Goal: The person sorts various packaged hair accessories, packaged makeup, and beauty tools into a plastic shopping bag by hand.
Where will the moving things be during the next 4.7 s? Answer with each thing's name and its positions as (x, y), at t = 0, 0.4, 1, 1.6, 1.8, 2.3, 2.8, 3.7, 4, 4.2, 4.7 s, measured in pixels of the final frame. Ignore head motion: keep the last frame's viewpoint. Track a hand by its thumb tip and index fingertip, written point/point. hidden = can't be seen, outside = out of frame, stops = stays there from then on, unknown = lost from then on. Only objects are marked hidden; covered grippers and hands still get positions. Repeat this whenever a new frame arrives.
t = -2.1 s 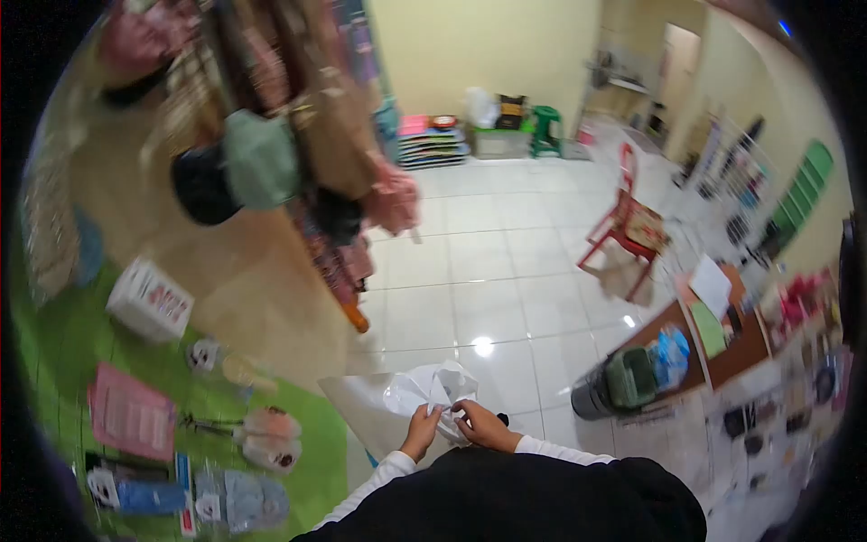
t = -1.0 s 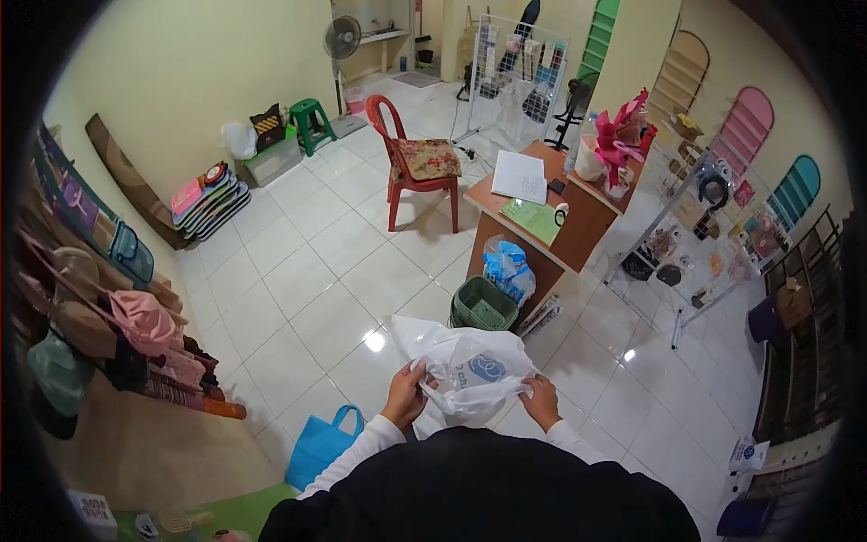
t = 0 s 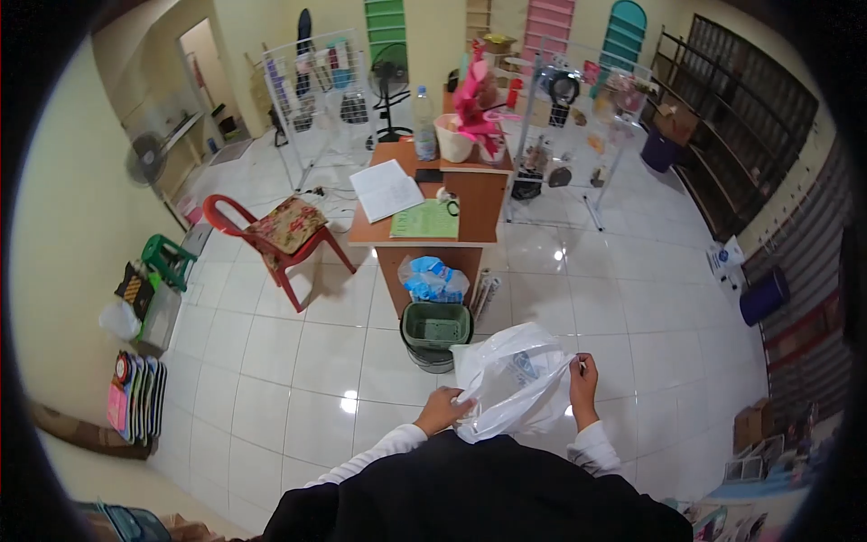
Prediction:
white plastic shopping bag: (512, 381) (573, 343) (606, 285) (599, 207) (592, 188) (588, 165) (576, 149) (541, 120) (543, 116) (547, 116) (550, 115)
left hand: (473, 403)/(466, 396) (513, 328)/(512, 325) (588, 287)/(588, 269) (561, 199)/(561, 195) (555, 187)/(554, 181) (558, 166)/(553, 162) (554, 150)/(549, 144) (532, 120)/(528, 128) (536, 116)/(533, 125) stops
right hand: (573, 359)/(573, 362) (630, 330)/(635, 327) (638, 296)/(640, 290) (636, 221)/(630, 208) (628, 199)/(621, 184) (616, 160)/(606, 150) (590, 138)/(582, 132) (572, 79)/(574, 69) (572, 77)/(573, 71) stops

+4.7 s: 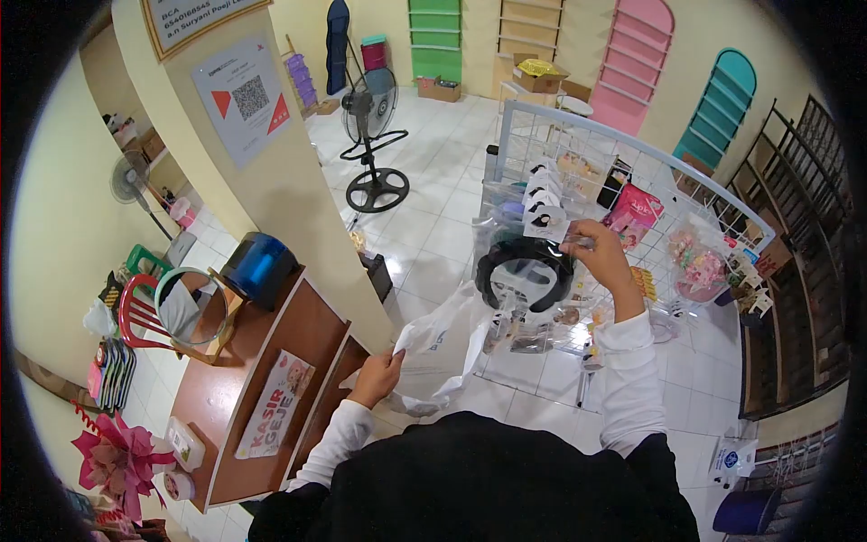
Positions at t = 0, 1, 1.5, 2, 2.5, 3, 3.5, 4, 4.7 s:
white plastic shopping bag: (440, 350) (434, 334) (432, 354) (465, 459) (477, 508) (474, 478) (483, 472) (478, 444) (508, 378)
packaged black and teal headbands: (524, 271) (524, 318) (487, 375) (510, 452) (517, 505) (521, 473) (469, 449) (465, 440) hidden
left hand: (402, 352)/(399, 357) (400, 334)/(404, 328) (406, 355)/(414, 348) (472, 459)/(478, 441) (507, 534)/(516, 510) (485, 523)/(497, 494) (468, 464)/(486, 447) (477, 432)/(489, 418) (501, 374)/(493, 372)
right hand: (563, 249)/(571, 233) (586, 290)/(596, 280) (536, 380)/(539, 377) (561, 454)/(567, 453) (550, 513)/(554, 510) (539, 491)/(546, 488) (458, 462)/(479, 457) (512, 441)/(513, 435) (566, 280)/(589, 255)

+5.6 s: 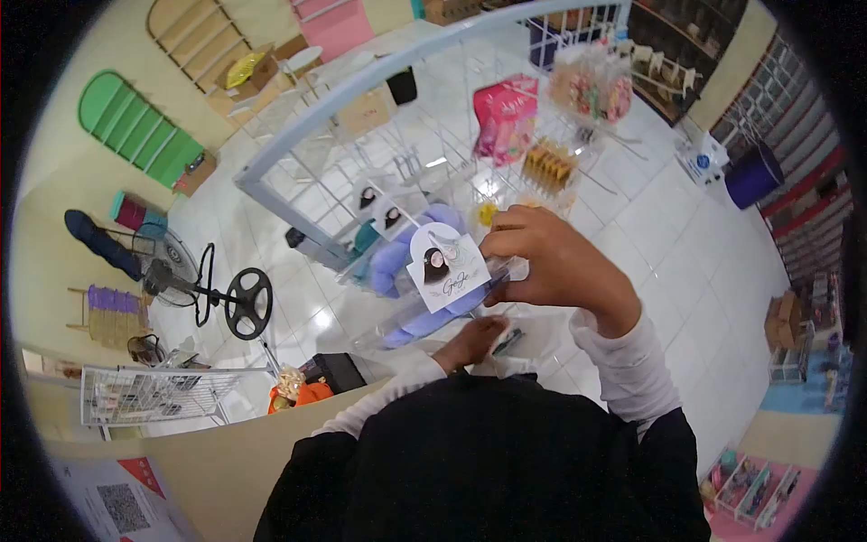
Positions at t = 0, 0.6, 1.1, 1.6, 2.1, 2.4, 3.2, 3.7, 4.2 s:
white plastic shopping bag: (528, 346) (527, 353) (565, 333) (536, 329) (581, 342) (570, 334) (553, 354) (536, 365) (545, 366)
packaged puffy lavender headband: (436, 309) (578, 327) (537, 334) (525, 327) (572, 337) (572, 329) hidden hidden hidden
packaged puffy lavender headband: (413, 247) (413, 247) (413, 247) (413, 247) (413, 247) (413, 247) (413, 247) (396, 261) (472, 326)
left hand: (507, 326)/(505, 329) (513, 309)/(522, 306) (555, 325)/(561, 310) (535, 311)/(543, 293) (569, 326)/(572, 314) (564, 311)/(568, 299) (549, 318)/(556, 326) (532, 329)/(532, 337) (532, 333)/(532, 341)
right hand: (501, 295)/(491, 267) (638, 342)/(642, 308) (570, 331)/(563, 322) (560, 324)/(552, 318) (598, 328)/(596, 317) (587, 352)/(586, 330) (585, 335)/(582, 305) (436, 265)/(426, 208) (535, 323)/(527, 285)

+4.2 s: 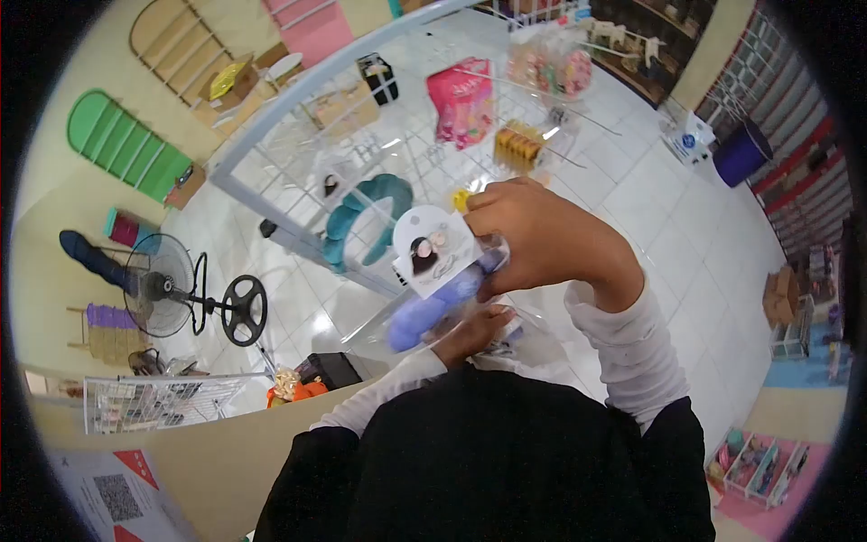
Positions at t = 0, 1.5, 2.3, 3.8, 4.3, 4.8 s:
white plastic shopping bag: (526, 346) (549, 315) (541, 346) (524, 347) (572, 322) (653, 307)
packaged puffy teal headband: (366, 220) (366, 220) (366, 220) (567, 280) (575, 320) (614, 302)
left hand: (510, 312)/(512, 321) (572, 317)/(583, 313) (554, 328)/(558, 333) (517, 322)/(517, 319) (561, 293)/(563, 294) (633, 292)/(629, 276)
right hand: (491, 289)/(479, 251) (540, 330)/(539, 323) (552, 325)/(531, 281) (646, 290)/(651, 222) (614, 339)/(618, 329) (652, 309)/(658, 307)

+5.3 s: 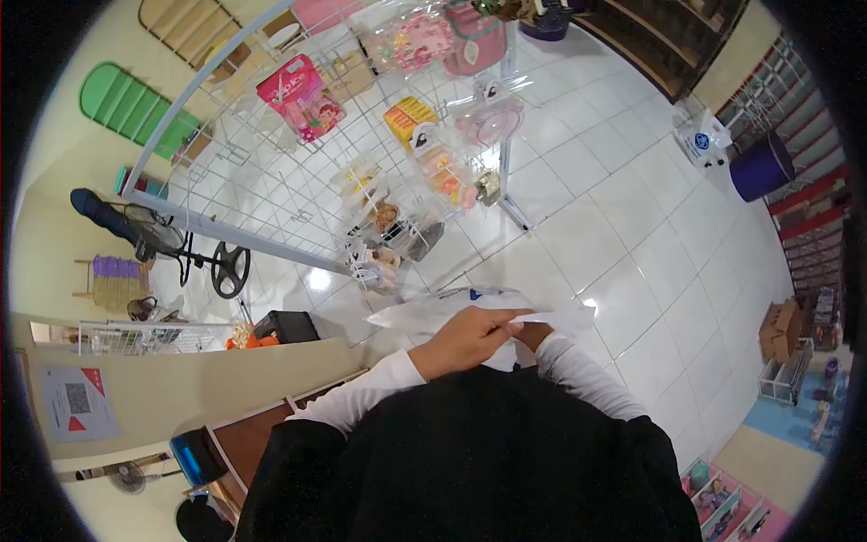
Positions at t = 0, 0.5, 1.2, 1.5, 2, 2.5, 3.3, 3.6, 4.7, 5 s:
white plastic shopping bag: (494, 314) (533, 307) (492, 273) (485, 276) (491, 283) (497, 298) (492, 302) (494, 302) (487, 299) (486, 298)
packaged puffy teal headband: hidden hidden hidden (468, 278) (472, 288) (475, 303) hidden hidden hidden hidden
packaged black and brown headbands: (423, 240) (423, 240) (423, 240) (423, 240) (423, 240) (423, 240) (445, 255) (462, 269) (480, 271) (487, 292)
left hand: (518, 326)/(534, 309) (487, 289)/(486, 276) (450, 281)/(448, 276) (449, 283)/(447, 280) (463, 295)/(460, 291) (465, 304)/(465, 303) (465, 308)/(466, 302) (462, 307)/(464, 299) (459, 301)/(455, 287) (458, 302)/(455, 286)
right hand: (484, 316)/(484, 306) (536, 333)/(528, 305) (526, 293)/(511, 265) (510, 285)/(494, 261) (488, 293)/(478, 286) (458, 248)/(452, 239) (450, 249)/(442, 238) (467, 259)/(456, 250) (504, 260)/(499, 251) (511, 286)/(503, 286)

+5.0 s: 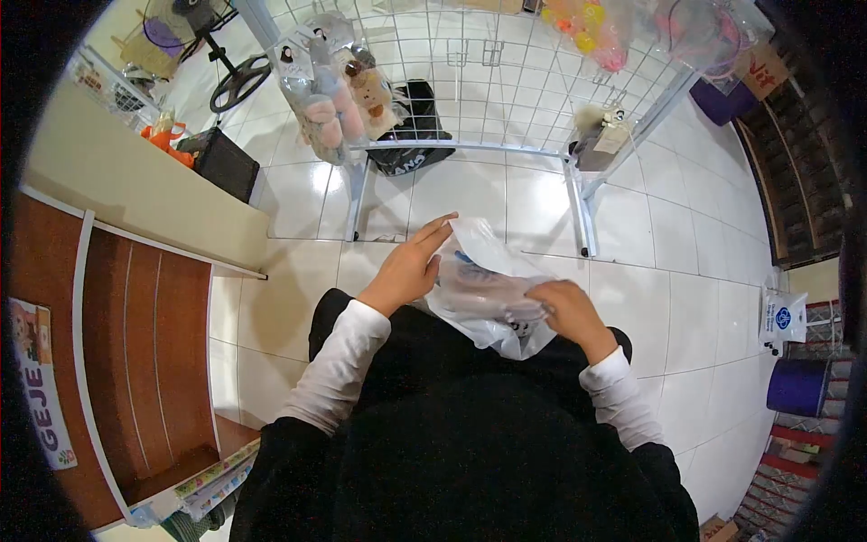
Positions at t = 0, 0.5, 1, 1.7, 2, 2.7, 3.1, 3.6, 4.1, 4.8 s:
white plastic shopping bag: (490, 291) (490, 299) (499, 311) (503, 299) (502, 292) (509, 292) (504, 292) (512, 290) (521, 294) (511, 313)
packaged black and brown headbands: (490, 287) (479, 295) (500, 290) (500, 314) (504, 302) (485, 299) (490, 292) (469, 291) (480, 291) (508, 303)
left hand: (434, 259)/(452, 225) (436, 267)/(458, 239) (456, 291)/(459, 275) (464, 326)/(472, 305) (474, 320)/(482, 293) (458, 265)/(463, 244) (452, 261)/(465, 240) (450, 273)/(468, 258) (460, 270)/(478, 253) (444, 287)/(455, 262)
right hand: (544, 306)/(531, 295) (529, 316)/(525, 304) (536, 297)/(553, 281) (525, 290)/(499, 277) (523, 274)/(497, 262) (525, 280)/(495, 267) (505, 322)/(512, 305) (474, 269)/(470, 255) (480, 284)/(478, 266) (710, 58)/(685, 56)

